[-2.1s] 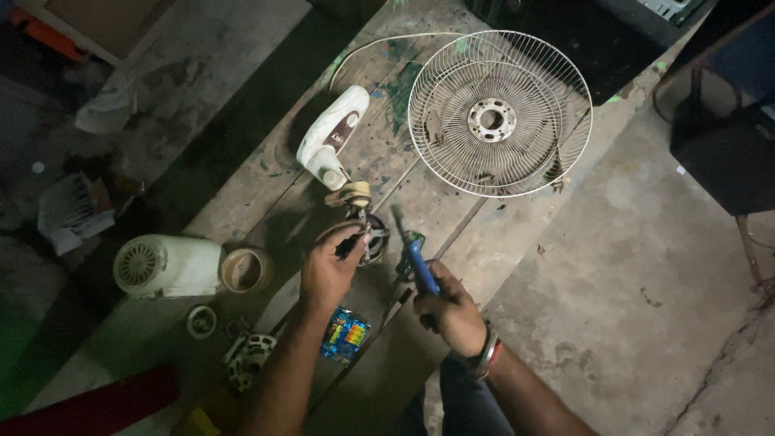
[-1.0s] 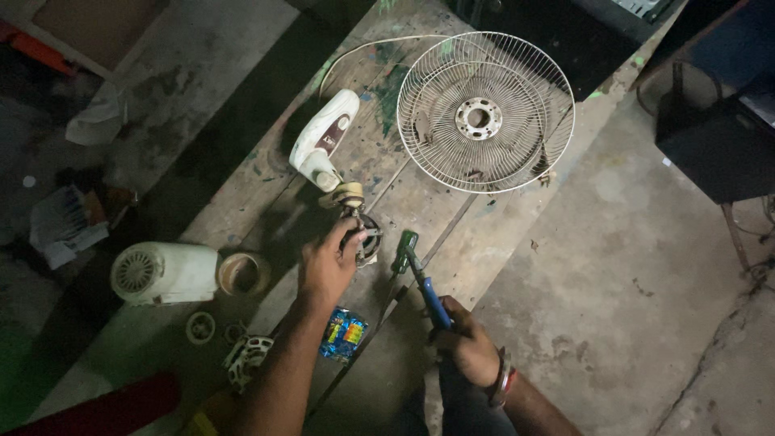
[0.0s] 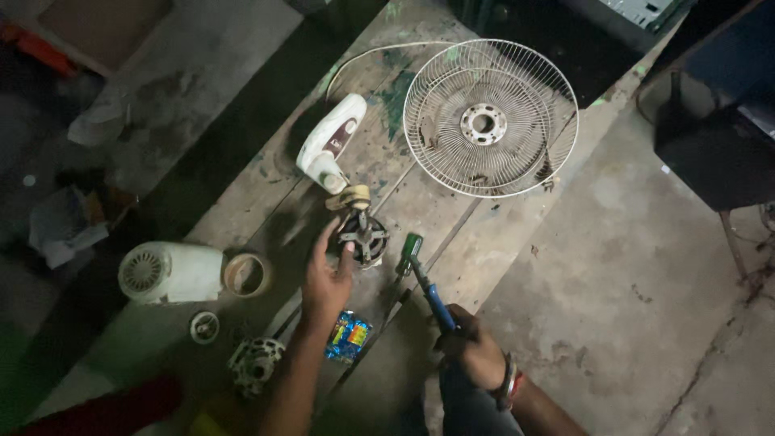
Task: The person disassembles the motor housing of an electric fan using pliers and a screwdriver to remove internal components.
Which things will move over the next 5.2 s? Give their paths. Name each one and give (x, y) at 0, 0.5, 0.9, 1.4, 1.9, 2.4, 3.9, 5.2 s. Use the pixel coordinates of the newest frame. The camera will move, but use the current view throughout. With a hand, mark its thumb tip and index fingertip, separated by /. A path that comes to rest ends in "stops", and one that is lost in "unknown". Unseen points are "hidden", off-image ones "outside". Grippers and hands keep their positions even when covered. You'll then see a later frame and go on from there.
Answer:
blue-handled pliers: (432, 294) (431, 300) (416, 277) (433, 291) (445, 292) (442, 292) (453, 274) (453, 245)
fan motor with attached white base: (363, 239) (369, 240) (371, 239) (369, 236) (370, 235) (369, 238) (338, 244) (311, 240)
left hand: (351, 244)/(338, 218) (349, 241)/(346, 231) (352, 238)/(347, 233) (366, 213)/(364, 200) (368, 214)/(371, 197) (365, 254)/(357, 214) (360, 262)/(313, 230) (326, 242)/(293, 226)
right hand: (444, 342)/(433, 320) (451, 351)/(433, 329) (422, 330)/(412, 301) (442, 342)/(430, 320) (454, 346)/(439, 319) (454, 348)/(446, 327) (467, 318)/(458, 297) (425, 267)/(414, 249)

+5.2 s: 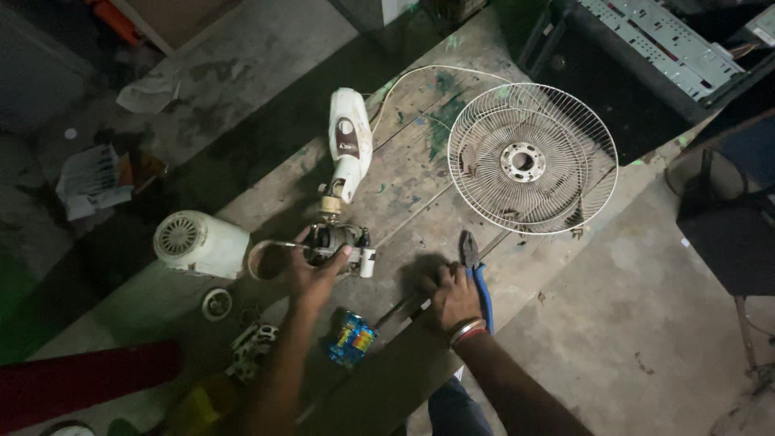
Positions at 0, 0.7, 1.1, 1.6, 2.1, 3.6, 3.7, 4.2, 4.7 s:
blue-handled pliers: (473, 271) (473, 271) (473, 271) (471, 287) (410, 332) (404, 319) (399, 318) (388, 323) (384, 316)
fan motor with attached white base: (332, 245) (376, 256) (388, 264) (383, 263) (382, 253) stops
green-handled screwdriver: hidden (451, 291) (432, 303) (407, 318) stops
left hand: (347, 249)/(316, 227) (399, 278)/(351, 231) (403, 290)/(374, 236) (403, 289)/(366, 237) (401, 281)/(363, 230) (366, 310)/(353, 289) (382, 339)/(379, 315) (382, 325)/(376, 316) (382, 313)/(378, 312)
right hand: (438, 291)/(429, 272) (464, 319)/(468, 307) (453, 325)/(457, 321) (456, 306)/(467, 318) (416, 372)/(392, 365) (399, 377)/(407, 326) (397, 374)/(404, 329) (388, 354)/(394, 376) (390, 341)/(388, 362)

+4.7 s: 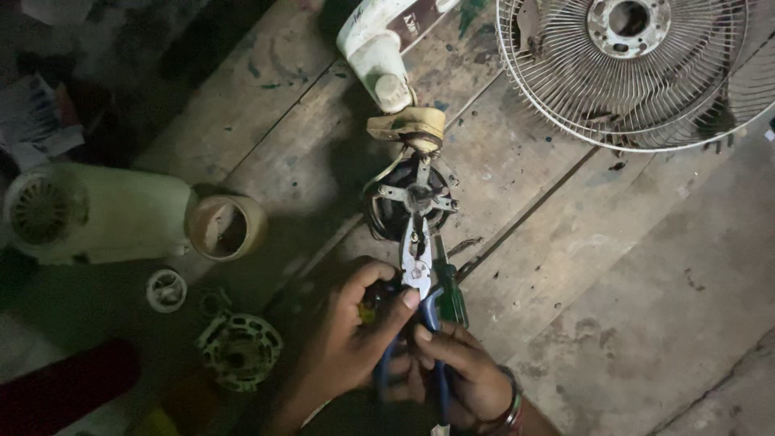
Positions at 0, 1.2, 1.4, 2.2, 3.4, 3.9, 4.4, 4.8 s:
blue-handled pliers: (417, 297) (424, 295) (419, 293) (442, 284) (446, 272) (446, 260) (442, 261) (446, 270)
fan motor with attached white base: (412, 200) (417, 202) (409, 201) (411, 203) (423, 176) stops
left hand: (414, 298)/(406, 289) (425, 231)/(406, 164) (427, 239)/(401, 167) (416, 238)/(402, 174) (446, 196)/(393, 148) (456, 197)/(398, 147) (449, 203)/(392, 151) (440, 209)/(393, 158)
right hand: (426, 327)/(425, 357) (411, 330)/(402, 342) (412, 332)/(407, 362) (450, 321)/(460, 347) (447, 311)/(394, 317) (441, 282)/(374, 316) (433, 288)/(387, 314) (439, 294)/(412, 314)

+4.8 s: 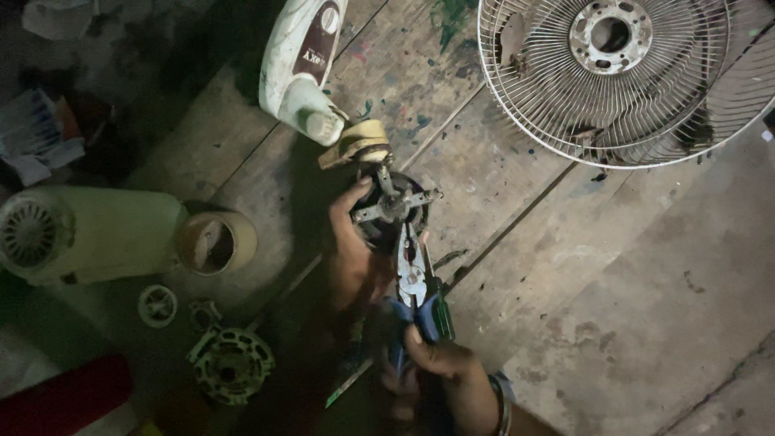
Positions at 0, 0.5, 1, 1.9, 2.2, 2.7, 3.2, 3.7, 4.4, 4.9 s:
blue-handled pliers: (414, 305) (444, 277) (502, 305) (471, 228) (475, 231) (475, 211) stops
fan motor with attached white base: (392, 207) (385, 217) stops
left hand: (414, 237)/(363, 187) (408, 252)/(365, 186) (412, 262)/(350, 173) (404, 266)/(379, 251) (386, 270)/(392, 240) (390, 271)/(388, 244) (380, 268)/(357, 223) (386, 267)/(345, 181) (396, 262)/(353, 183) (396, 261)/(352, 182)
right hand: (411, 327)/(386, 346) (472, 292)/(465, 321) (495, 330)/(485, 334) (460, 269)/(454, 243) (464, 272)/(459, 245) (505, 219)/(519, 217) (427, 270)/(439, 249) (395, 265)/(392, 246) stops

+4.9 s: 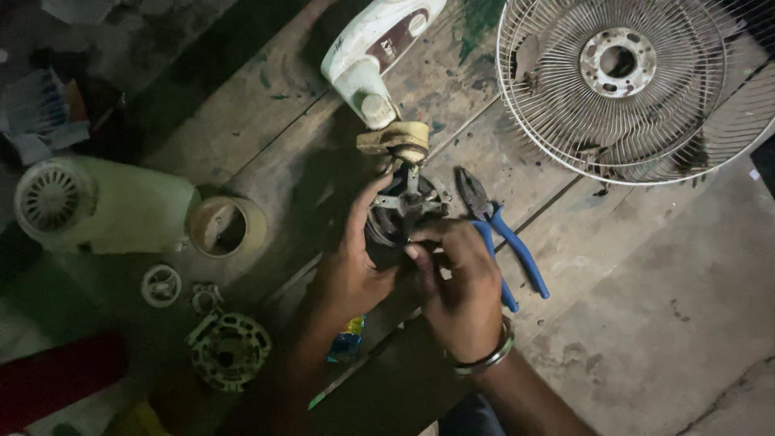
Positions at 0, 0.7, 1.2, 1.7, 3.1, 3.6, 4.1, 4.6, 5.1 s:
small metal nut: (409, 242) (408, 239) (408, 245) (410, 245) (399, 248) (401, 246) (401, 245) (391, 255) hidden
left hand: (415, 251)/(383, 172) (410, 255)/(380, 174) (409, 251)/(383, 174) (404, 256)/(377, 180) (406, 265)/(372, 181) (401, 260)/(368, 181) (391, 261)/(366, 180) (384, 259)/(368, 187) (375, 267)/(378, 256)
right hand: (414, 251)/(418, 232) (399, 255)/(424, 229) (415, 250)/(415, 234) (398, 260)/(424, 236) (407, 253)/(401, 238) (397, 263)/(412, 232) (405, 253)/(398, 235) (413, 260)/(393, 250) (408, 262)/(425, 223)

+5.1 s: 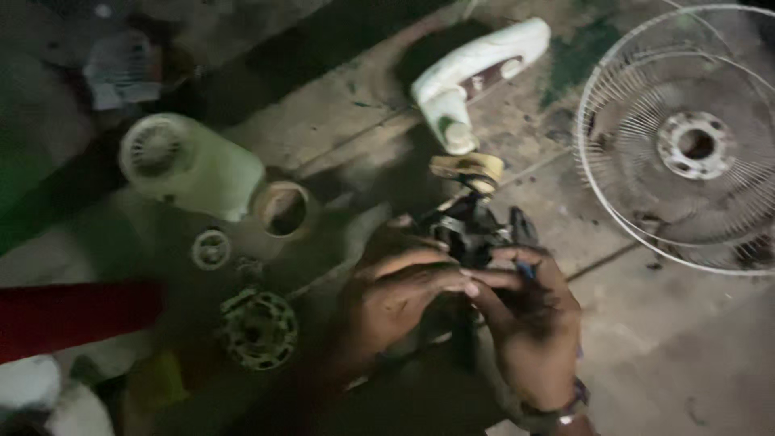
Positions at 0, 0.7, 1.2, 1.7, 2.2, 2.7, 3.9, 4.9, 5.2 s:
blue-handled pliers: (540, 265) (539, 269) (533, 263) (529, 287) (513, 299) (488, 290) (487, 291) (489, 289) (503, 275)
fan motor with attached white base: (464, 233) (464, 233) (464, 233) (467, 231) (467, 233) (469, 231) (466, 233) (453, 234) (448, 235)
left hand: (448, 283)/(461, 272) (283, 219)/(277, 205) (456, 257)/(436, 200) (499, 256)/(485, 183) (497, 259)/(489, 187) (494, 252)/(492, 182) (484, 261)/(490, 189) (479, 262)/(477, 185) (471, 265)/(473, 189)
right hand: (472, 287)/(498, 254) (552, 275)/(556, 268) (543, 308)/(584, 267) (539, 310)/(517, 320) (534, 337)/(507, 331) (510, 322)/(478, 331) (497, 310)/(472, 334) (511, 313)/(493, 333) (531, 290)/(527, 327)

